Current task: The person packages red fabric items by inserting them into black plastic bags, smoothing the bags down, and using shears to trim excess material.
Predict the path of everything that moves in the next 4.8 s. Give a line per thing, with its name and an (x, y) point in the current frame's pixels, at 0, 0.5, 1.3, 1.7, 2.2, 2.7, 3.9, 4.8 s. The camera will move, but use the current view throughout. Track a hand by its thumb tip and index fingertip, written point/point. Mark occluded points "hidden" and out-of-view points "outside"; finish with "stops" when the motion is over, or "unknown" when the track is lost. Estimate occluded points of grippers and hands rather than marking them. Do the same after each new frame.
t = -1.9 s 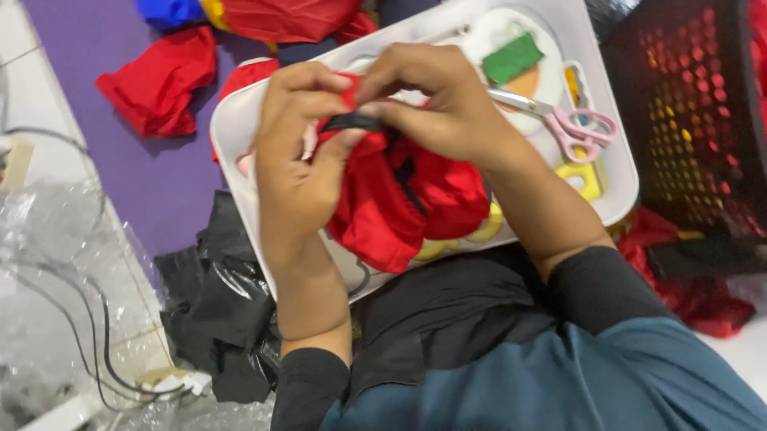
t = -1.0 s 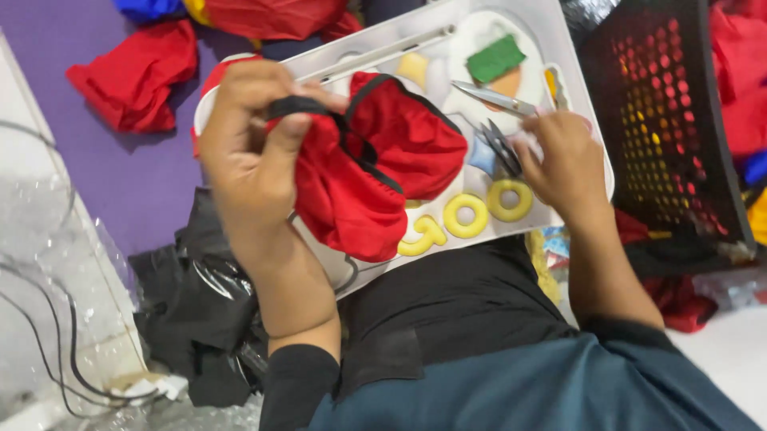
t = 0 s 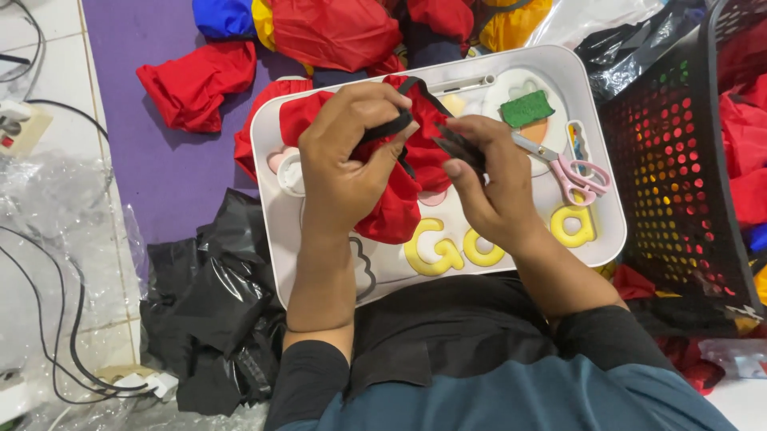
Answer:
small black thread snips: (459, 148) (437, 139) (436, 142) (436, 141) (459, 131) (440, 142) (447, 139) (499, 175)
left hand: (414, 133)/(398, 121) (417, 123)/(415, 130) (418, 125)/(417, 130) (420, 125)/(419, 128) (420, 125)/(414, 120) (412, 132)/(419, 127) (415, 131)/(421, 126) (400, 124)/(402, 119)
right hand: (451, 162)/(457, 128) (432, 154)/(431, 123) (431, 156)/(428, 132) (434, 155)/(431, 132) (454, 150)/(448, 120) (437, 158)/(433, 131) (450, 157)/(439, 131) (495, 179)/(501, 160)

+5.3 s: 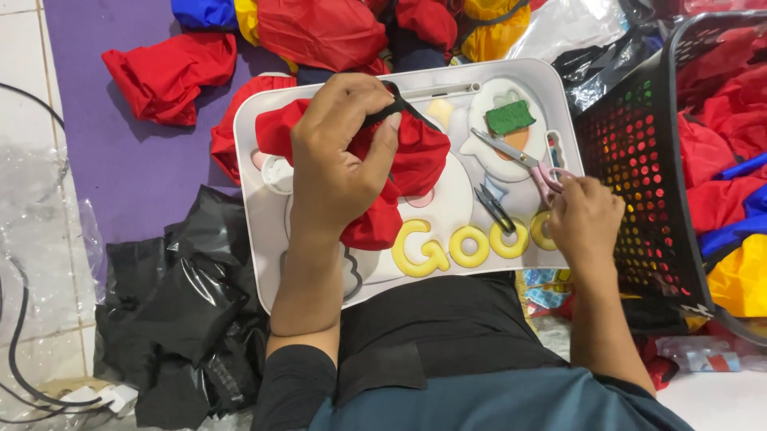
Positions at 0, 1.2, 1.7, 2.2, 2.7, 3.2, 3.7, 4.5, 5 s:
red fabric cover with black trim: (386, 168) (384, 169) (386, 176) (387, 176) (388, 176) (387, 175) (390, 176) (380, 181) (370, 194)
pink-handled scissors: (532, 165) (512, 185) (460, 176) (450, 177) (469, 162) (444, 180) (443, 180) (506, 176) (538, 192)
left hand: (394, 125)/(394, 105) (402, 134)/(399, 117) (409, 141)/(409, 124) (405, 141)/(407, 121) (409, 128)/(412, 126) (408, 131)/(409, 131) (404, 130)/(405, 130) (390, 135)/(396, 135) (359, 146)/(362, 136)
right hand: (560, 198)/(560, 178) (500, 244)/(502, 205) (453, 237)/(467, 196) (449, 239)/(452, 199) (450, 221)/(460, 188) (438, 238)/(447, 202) (438, 231)/(445, 199) (501, 217)/(509, 192) (563, 221)/(564, 203)

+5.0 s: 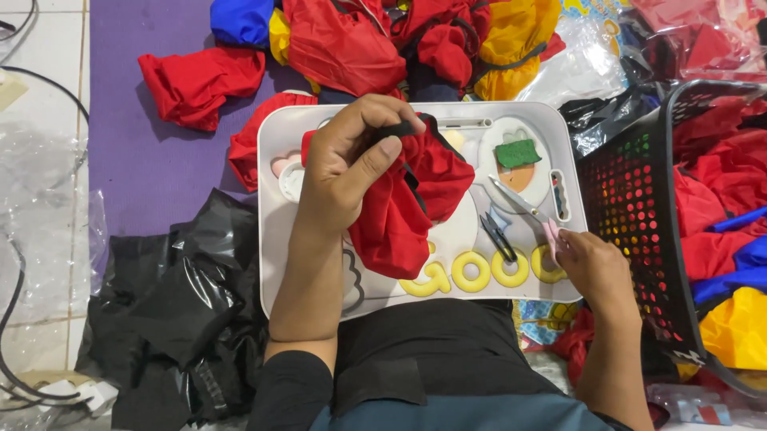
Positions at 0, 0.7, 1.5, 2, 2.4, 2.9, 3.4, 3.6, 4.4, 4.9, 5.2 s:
red fabric cover with black trim: (401, 192) (392, 189) (413, 185) (413, 186) (416, 186) (416, 188) (419, 191) (419, 194) (417, 203) (416, 210) (413, 204)
pink-handled scissors: (541, 218) (555, 215) (478, 191) (487, 190) (469, 194) (475, 190) (472, 192) (511, 181) (534, 215) stops
left hand: (397, 147)/(400, 138) (415, 147)/(406, 140) (441, 161)/(439, 152) (439, 156)/(433, 148) (439, 158)/(436, 149) (438, 159)/(431, 151) (436, 160)/(432, 151) (416, 155)/(419, 144) (394, 156)/(385, 152) (389, 149)/(397, 151) (398, 148)/(400, 143)
right hand: (560, 250)/(561, 233) (567, 256)/(570, 236) (466, 241)/(492, 212) (466, 245)/(486, 216) (456, 245)/(482, 220) (463, 236)/(486, 216) (459, 237)/(483, 216) (487, 229)/(501, 204) (552, 248)/(554, 235) (555, 253)/(556, 239) (554, 253)/(562, 249)

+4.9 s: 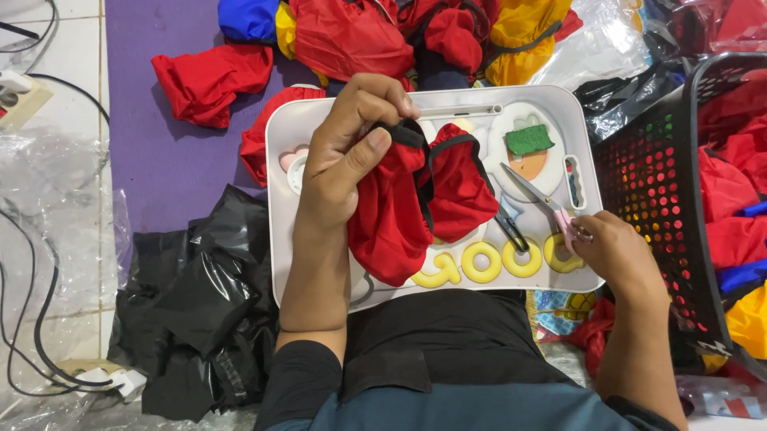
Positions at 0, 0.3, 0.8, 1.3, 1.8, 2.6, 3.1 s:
red fabric cover with black trim: (416, 200) (413, 194) (411, 190) (421, 190) stops
pink-handled scissors: (552, 207) (551, 205) (590, 196) (492, 194) stops
left hand: (386, 138)/(395, 140) (396, 137)/(398, 132) (404, 126)/(410, 117) (421, 142)/(433, 143) (425, 151)/(437, 150) stops
right hand: (573, 242)/(575, 228) (573, 242)/(580, 238) (558, 229)/(574, 213) (479, 237)/(503, 202) (482, 231)/(498, 206) (495, 227)/(502, 207) (495, 223)/(501, 208)

